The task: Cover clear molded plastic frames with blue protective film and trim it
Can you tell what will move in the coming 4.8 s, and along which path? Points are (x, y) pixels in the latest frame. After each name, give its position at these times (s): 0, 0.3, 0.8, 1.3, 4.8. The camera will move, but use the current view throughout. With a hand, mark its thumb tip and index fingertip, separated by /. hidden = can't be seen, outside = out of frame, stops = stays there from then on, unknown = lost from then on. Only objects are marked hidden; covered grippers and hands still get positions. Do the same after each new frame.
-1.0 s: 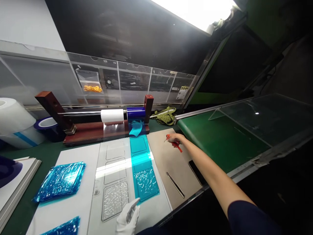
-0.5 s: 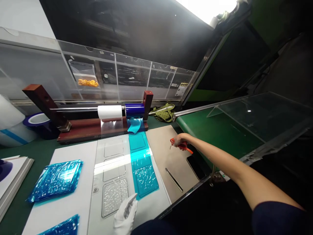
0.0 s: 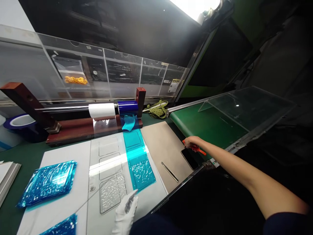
red-handled cutting pliers: (193, 147) (178, 142) (160, 144) (180, 175) (207, 171)
left hand: (137, 199)/(136, 192) (137, 201)/(136, 194) (138, 208)/(137, 202) (144, 213)/(143, 206) unknown
right hand: (184, 150)/(186, 149) (173, 148)/(175, 147) (153, 149)/(156, 148) (178, 182)/(177, 181) (205, 167)/(203, 167)

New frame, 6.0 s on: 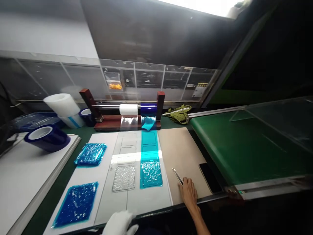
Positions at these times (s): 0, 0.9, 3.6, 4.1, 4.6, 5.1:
slim metal utility knife: (178, 177) (146, 195) hidden (181, 176) stops
clear molded plastic frame: hidden hidden (266, 139) (213, 136) (123, 56) hidden
clear molded plastic frame: hidden hidden outside (247, 136) (238, 70) hidden
left hand: (138, 222)/(136, 217) (126, 202)/(126, 175) unknown
right hand: (181, 183)/(181, 181) (149, 196)/(149, 202) (297, 132)/(295, 133) (233, 133)/(227, 133) (196, 82)/(189, 64) unknown

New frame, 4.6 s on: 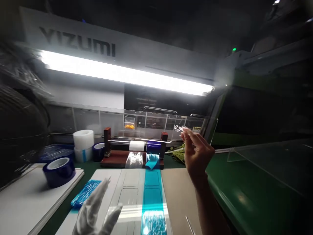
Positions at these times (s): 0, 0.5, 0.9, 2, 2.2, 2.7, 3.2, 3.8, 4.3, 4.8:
clear molded plastic frame: (159, 125) (145, 112) (133, 124) (116, 135) (116, 134) (122, 193) (116, 228) (117, 233) (125, 221) (124, 224)
clear molded plastic frame: (197, 133) (205, 121) (197, 124) (167, 121) (169, 125) (164, 197) outside (166, 230) (162, 230) (158, 230)
left hand: (112, 203)/(103, 180) (101, 178)/(74, 147) (131, 155)/(91, 107) (125, 148)/(97, 107) (126, 150)/(99, 107) (116, 204)/(116, 166) outside/(118, 194) outside/(114, 192) outside/(109, 184) outside/(123, 186)
right hand: (185, 135)/(182, 129) (182, 128)/(180, 118) (172, 136)/(167, 127) (227, 148)/(193, 120) (231, 150)/(196, 122) outside/(185, 196) outside/(184, 202) outside/(169, 199) unknown

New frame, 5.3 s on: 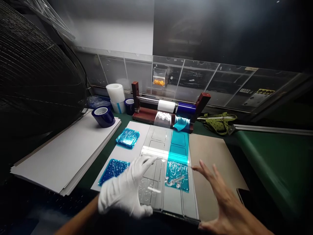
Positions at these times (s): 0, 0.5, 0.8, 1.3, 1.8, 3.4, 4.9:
slim metal utility knife: (218, 194) (218, 194) (218, 194) (218, 194) (219, 190) hidden (225, 194)
clear molded plastic frame: (156, 186) (166, 180) (172, 193) (173, 179) (169, 187) (176, 231) (188, 203)
clear molded plastic frame: (188, 191) (206, 187) (210, 197) (199, 155) stops
left hand: (151, 212)/(159, 159) (156, 195)/(168, 154) (156, 215)/(178, 168) (179, 191)/(164, 163) (173, 182)/(170, 173) outside/(183, 193) (189, 231)/(189, 170)
right hand: (196, 217)/(201, 164) (210, 207)/(210, 159) (227, 234)/(219, 172) (198, 156)/(209, 144) (218, 187)/(217, 190) unknown

